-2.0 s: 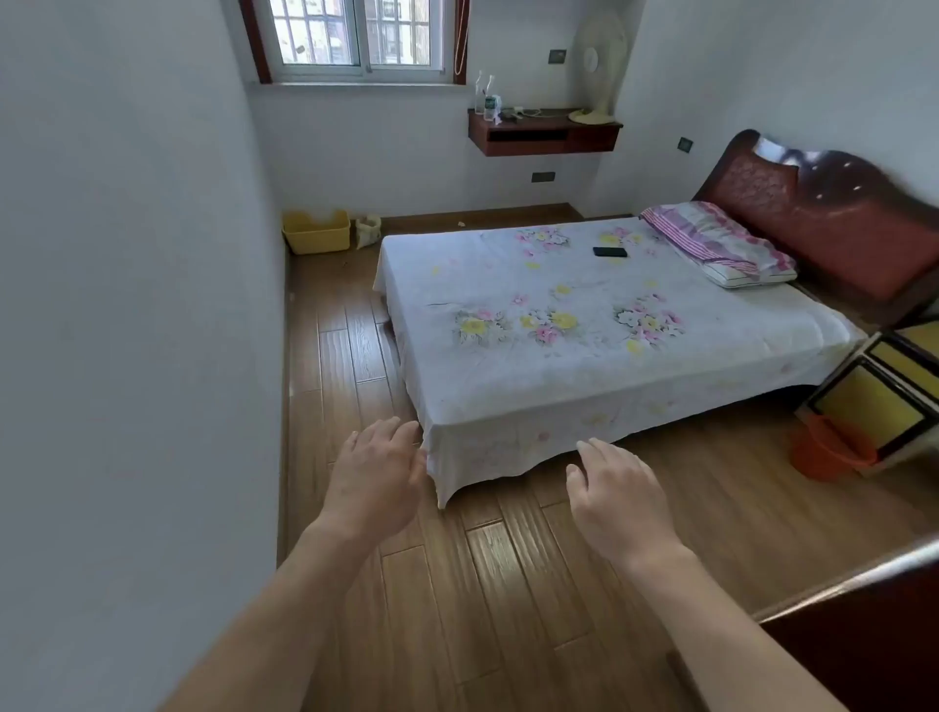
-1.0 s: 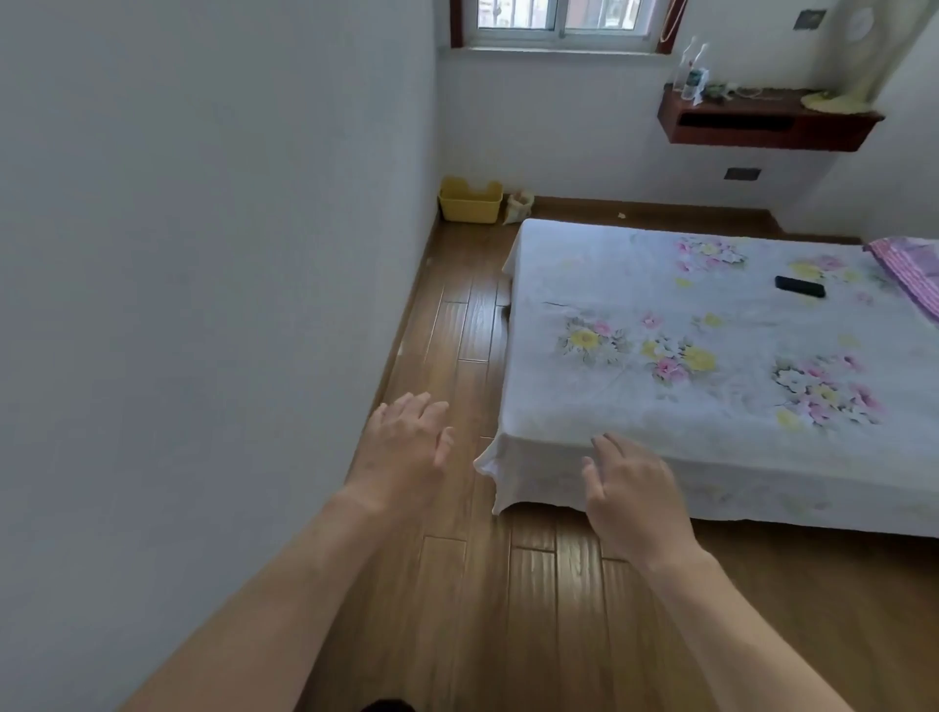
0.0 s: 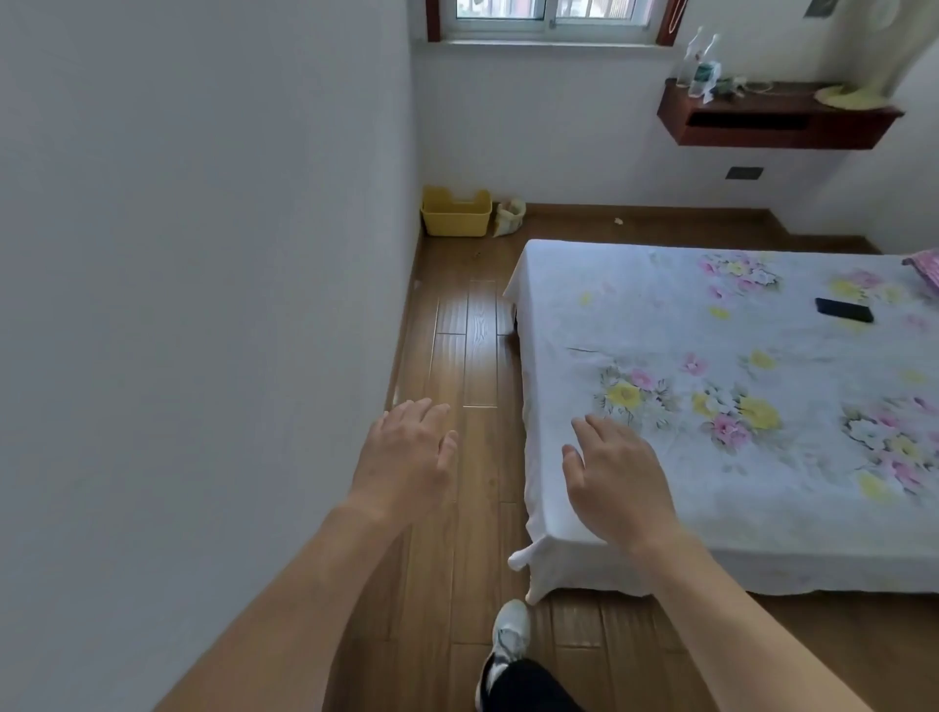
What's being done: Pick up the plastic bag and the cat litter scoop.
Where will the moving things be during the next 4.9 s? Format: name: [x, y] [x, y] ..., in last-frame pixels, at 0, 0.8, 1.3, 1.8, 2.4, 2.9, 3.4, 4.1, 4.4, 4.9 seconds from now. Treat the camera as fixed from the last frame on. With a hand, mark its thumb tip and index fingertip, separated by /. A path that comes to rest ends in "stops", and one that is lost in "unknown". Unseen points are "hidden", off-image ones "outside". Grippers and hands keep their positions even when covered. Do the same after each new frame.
left hand: [449, 431]/[447, 405] [444, 219]/[441, 214] [464, 151]/[465, 157] [485, 104]/[483, 110] [483, 78]/[484, 79] [531, 55]/[532, 58] [591, 42]/[594, 45] [665, 47]/[670, 51] [704, 50]/[707, 53] [730, 47]/[731, 48]
right hand: [574, 451]/[578, 455] [523, 235]/[527, 239] [529, 168]/[533, 175] [539, 113]/[541, 119] [533, 87]/[538, 90] [578, 75]/[583, 78] [623, 60]/[632, 63] [691, 61]/[701, 66] [733, 62]/[742, 67] [766, 55]/[773, 59]

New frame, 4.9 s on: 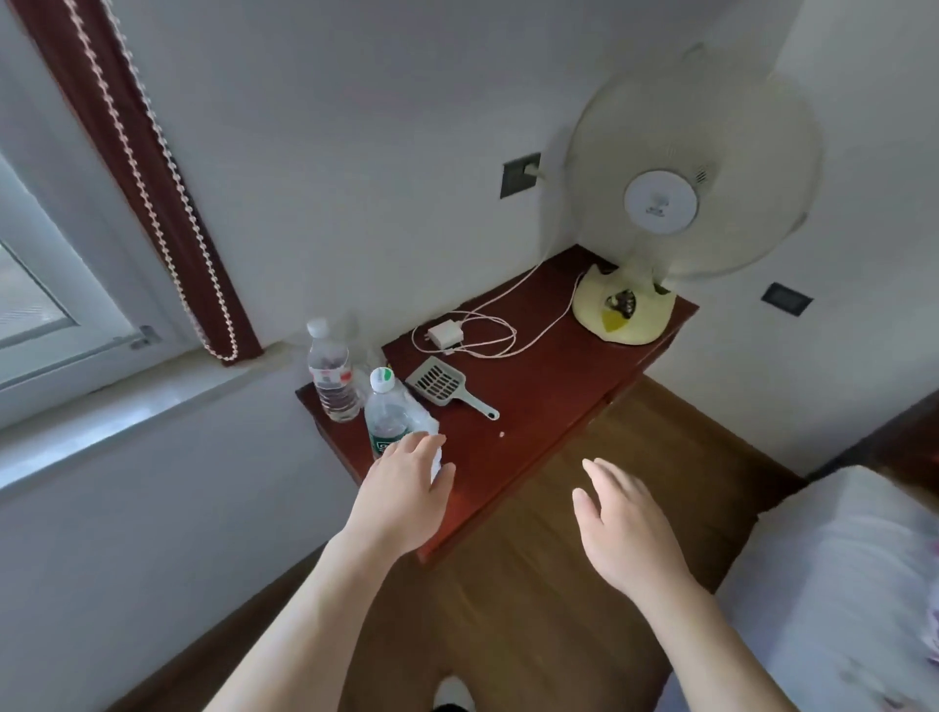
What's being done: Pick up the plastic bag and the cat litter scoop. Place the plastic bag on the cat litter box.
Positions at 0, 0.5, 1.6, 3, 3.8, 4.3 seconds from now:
translucent smiley-face plastic bag: [412, 413] [412, 413] [400, 383] [462, 330] [360, 447] outside
pale blue slotted litter scoop: [446, 388] [446, 388] [450, 380] [495, 300] [392, 347] [132, 637]
left hand: [447, 458]/[441, 429] [465, 397]/[448, 378] [437, 432]/[434, 434] [504, 353]/[512, 356] [437, 480]/[435, 496] outside
right hand: [580, 486]/[584, 457] [537, 385]/[533, 365] [467, 403]/[484, 400] [525, 335]/[535, 338] [460, 406]/[464, 399] [273, 709]/[284, 676]

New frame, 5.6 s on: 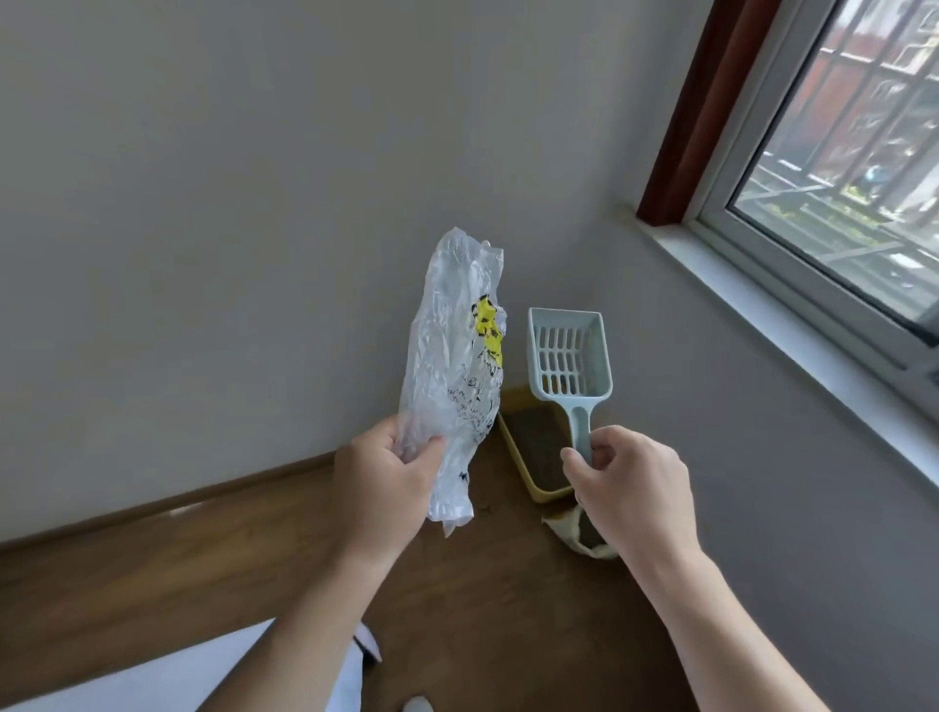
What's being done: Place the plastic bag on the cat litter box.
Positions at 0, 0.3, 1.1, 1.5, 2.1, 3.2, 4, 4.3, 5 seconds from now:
translucent smiley-face plastic bag: [455, 370] [443, 310] [510, 268] [523, 302] [533, 391] [541, 420] [503, 410] [494, 412] [478, 428]
pale blue slotted litter scoop: [572, 374] [542, 325] [573, 291] [564, 341] [555, 427] [554, 454] [545, 457] stops
left hand: [440, 436]/[424, 465] [428, 357]/[417, 370] [509, 300]/[506, 302] [515, 356]/[515, 353] [520, 429]/[521, 430] [525, 440]/[521, 441] [491, 427]/[494, 421] [478, 435]/[481, 417] [474, 411]/[472, 404]
right hand: [569, 446]/[580, 459] [532, 382]/[542, 396] [557, 320]/[562, 327] [549, 361]/[553, 368] [540, 441]/[542, 447] [548, 453]/[553, 463] [513, 414]/[513, 413] [503, 414]/[509, 409] [483, 432]/[487, 430]

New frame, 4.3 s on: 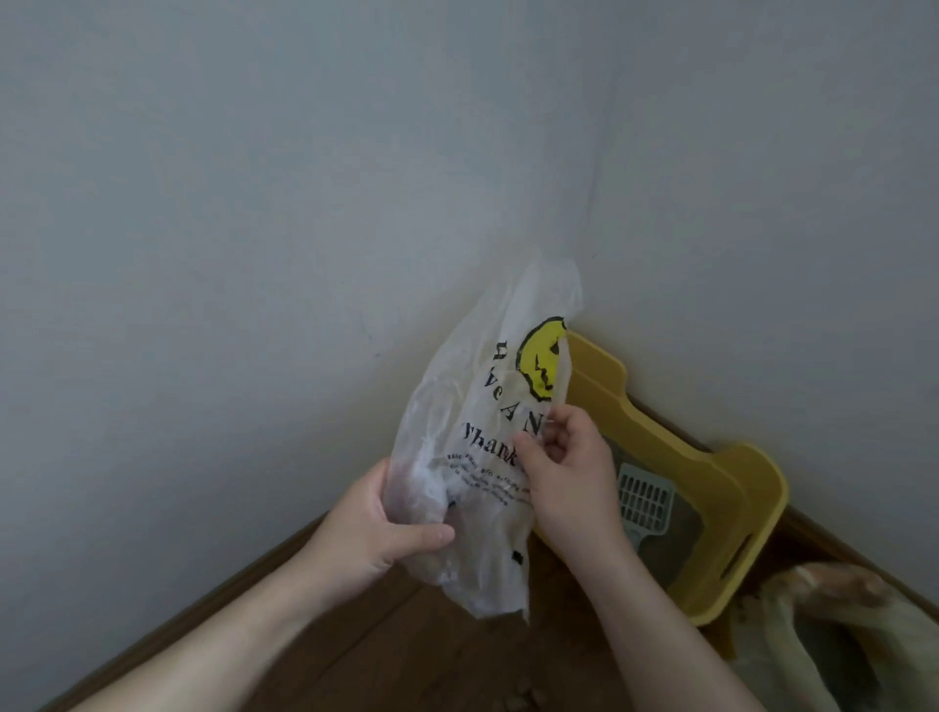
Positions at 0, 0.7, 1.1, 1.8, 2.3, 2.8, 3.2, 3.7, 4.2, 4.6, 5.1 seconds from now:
translucent smiley-face plastic bag: [481, 433] [446, 510] [396, 539] [387, 604] [387, 607] [406, 509] [414, 609] [400, 581] [416, 640] [428, 651] [444, 648]
left hand: [459, 541]/[440, 465] [413, 455]/[400, 434] [393, 469]/[378, 458] [389, 473]/[406, 424] [356, 440]/[346, 441] [339, 469]/[348, 478] [357, 540]/[374, 546] [332, 503]/[346, 500] [369, 582]/[389, 558] [376, 580]/[365, 504] [392, 597]/[379, 599]
right hand: [515, 429]/[527, 406] [468, 521]/[481, 510] [426, 411]/[426, 357] [386, 461]/[388, 462] [434, 518]/[452, 481] [491, 459]/[481, 459] [451, 548]/[457, 507] [473, 495]/[466, 504] [479, 531]/[458, 505] [472, 534]/[446, 513] [483, 540]/[453, 515]

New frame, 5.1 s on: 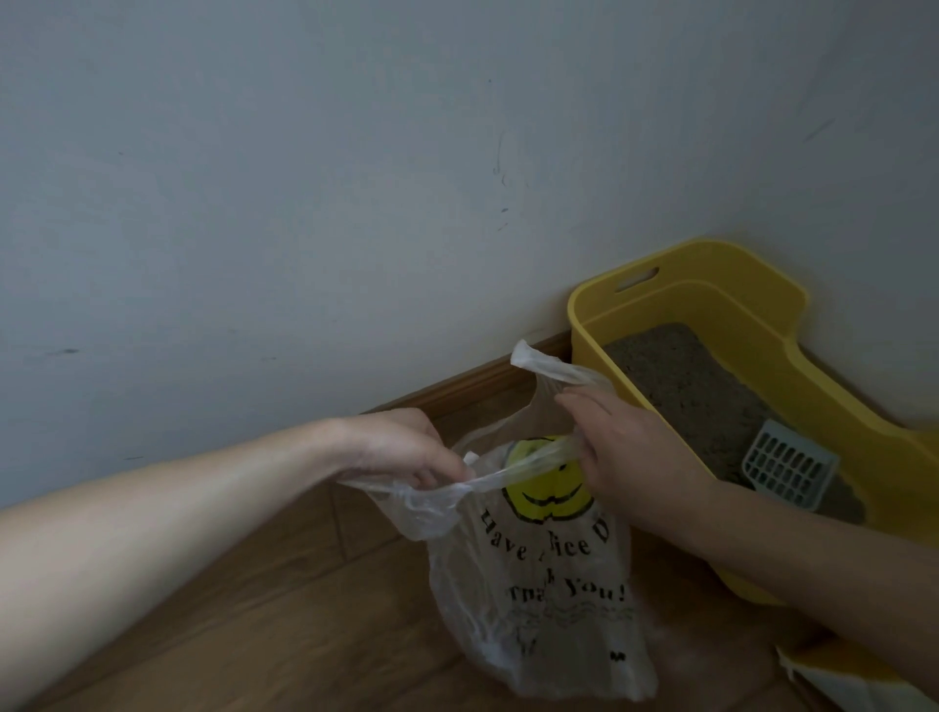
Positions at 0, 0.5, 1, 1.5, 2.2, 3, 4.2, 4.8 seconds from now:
translucent smiley-face plastic bag: [531, 551] [493, 475] [497, 461] [493, 416] [507, 434] [486, 472] [484, 470] [488, 486]
left hand: [483, 481]/[463, 483] [487, 435]/[478, 359] [498, 454]/[501, 357] [465, 392]/[450, 344] [488, 461]/[508, 419] [435, 515]/[465, 425] [417, 476]/[412, 462] [424, 486]/[417, 460]
right hand: [595, 450]/[563, 414] [553, 440]/[541, 352] [542, 410]/[537, 390] [547, 406]/[551, 343] [544, 448]/[525, 355] [537, 495]/[516, 411] [548, 484]/[562, 494] [536, 518]/[534, 500]

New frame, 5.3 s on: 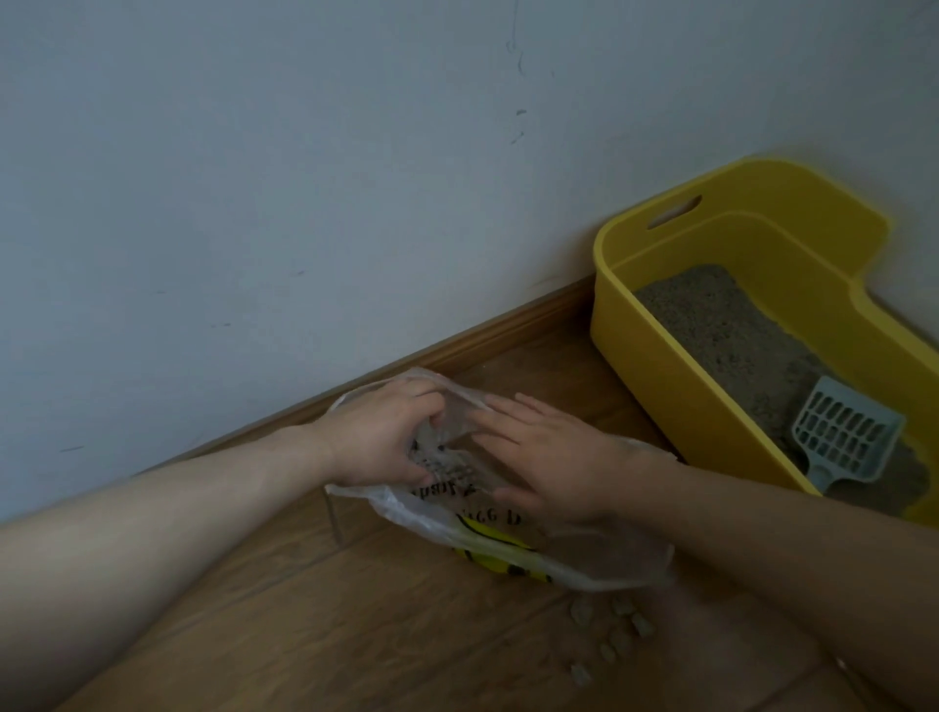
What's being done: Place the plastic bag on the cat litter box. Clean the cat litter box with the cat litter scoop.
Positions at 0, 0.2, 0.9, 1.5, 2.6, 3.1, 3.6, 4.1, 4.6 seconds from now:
translucent smiley-face plastic bag: [491, 496] [477, 489] [480, 477] [507, 478] [523, 490] [547, 467] [597, 471] [627, 479] [641, 487]
left hand: [435, 482]/[441, 425] [425, 490]/[452, 405] [399, 491]/[435, 403] [442, 518]/[457, 396] [450, 417]/[454, 422] [505, 429]/[511, 356] [527, 377]/[563, 326] [567, 375]/[603, 319] [584, 379]/[629, 323]
right hand: [488, 487]/[468, 429] [495, 502]/[476, 420] [540, 475]/[542, 479] [565, 480]/[564, 466] [556, 516]/[574, 409] [571, 484]/[610, 380] [659, 428]/[679, 321] [770, 426]/[776, 370] [782, 495]/[787, 457]

